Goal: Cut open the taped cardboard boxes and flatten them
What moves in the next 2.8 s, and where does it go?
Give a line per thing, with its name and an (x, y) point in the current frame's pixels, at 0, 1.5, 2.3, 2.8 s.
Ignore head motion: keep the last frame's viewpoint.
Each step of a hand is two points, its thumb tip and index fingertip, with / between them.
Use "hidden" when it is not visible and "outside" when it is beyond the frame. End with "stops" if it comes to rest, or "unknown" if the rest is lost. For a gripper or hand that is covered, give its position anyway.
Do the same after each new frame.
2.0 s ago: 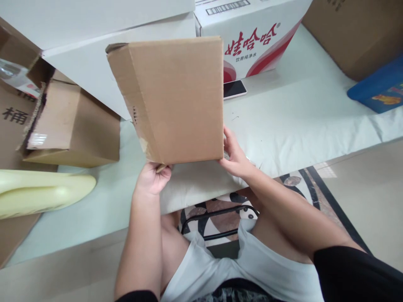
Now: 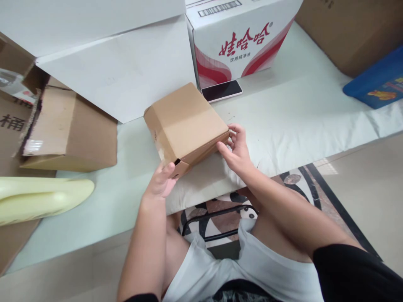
plain brown cardboard box: (186, 128) (164, 116) (176, 111) (165, 131)
left hand: (174, 160)/(178, 148) (189, 160)/(166, 143) (202, 168)/(204, 161) (159, 173)/(117, 146)
right hand: (217, 143)/(224, 130) (208, 155)/(218, 121) (215, 145)/(214, 126) (220, 145)/(211, 129)

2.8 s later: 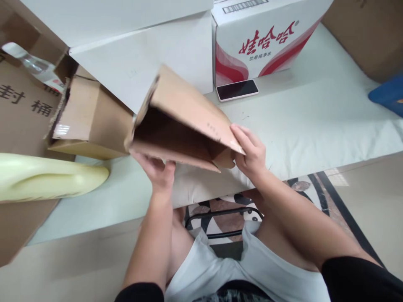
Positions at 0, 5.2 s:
right hand: (234, 142)/(225, 126) (241, 145)/(240, 139)

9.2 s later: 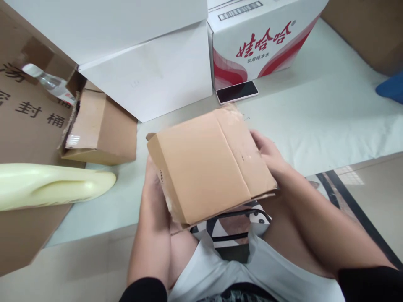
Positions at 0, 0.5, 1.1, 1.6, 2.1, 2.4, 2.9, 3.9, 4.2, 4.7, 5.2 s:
plain brown cardboard box: (211, 166) (232, 186) (216, 166) (198, 133) (224, 72) outside outside outside stops
small taped cardboard box with black scribbles: (101, 126) (101, 126) (101, 126) (101, 126) (101, 126) (101, 126) (101, 126) (99, 130) (114, 126) (202, 158) (201, 157)
right hand: (239, 151)/(237, 140) (252, 138)/(250, 156) (263, 128)/(242, 144) (229, 159)/(229, 153) (252, 140)/(257, 143) outside unknown

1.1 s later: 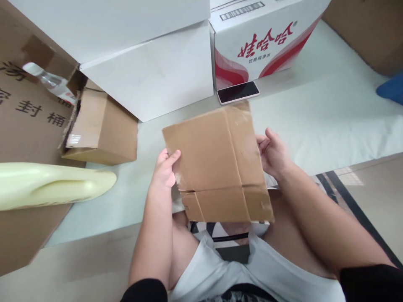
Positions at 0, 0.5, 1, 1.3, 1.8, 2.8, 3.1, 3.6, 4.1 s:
plain brown cardboard box: (217, 166) (200, 132) (226, 71) outside outside outside stops
small taped cardboard box with black scribbles: (102, 126) (102, 126) (102, 126) (102, 126) (102, 126) (107, 126) (121, 123) (209, 156) (204, 157)
left hand: (181, 150)/(177, 147) (161, 143)/(157, 144) (178, 145)/(180, 164) (182, 150)/(181, 167) (185, 149)/(182, 164) (150, 150)/(146, 168) (129, 171)/(128, 189) (104, 166)/(106, 147) (156, 138)/(155, 126)
right hand: (264, 128)/(244, 144) (231, 159)/(230, 153) (254, 140)/(259, 143) outside unknown

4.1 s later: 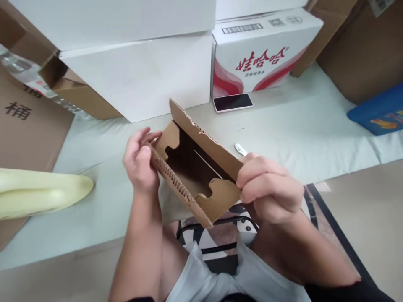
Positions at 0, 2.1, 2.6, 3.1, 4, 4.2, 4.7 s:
small taped cardboard box with black scribbles: (198, 166) (204, 158) (198, 162) (183, 174) (181, 178) (183, 178) (186, 178)
white utility knife: (242, 151) (242, 151) (242, 151) (242, 151) (238, 155) (240, 158) (221, 155)
left hand: (149, 144)/(149, 131) (176, 156)/(177, 145) unknown
right hand: (254, 182)/(243, 206) (233, 157)/(218, 157) (220, 167)/(208, 163) (200, 186)/(197, 180) (236, 156)/(237, 146) (240, 157)/(241, 157) (219, 152)/(222, 154)

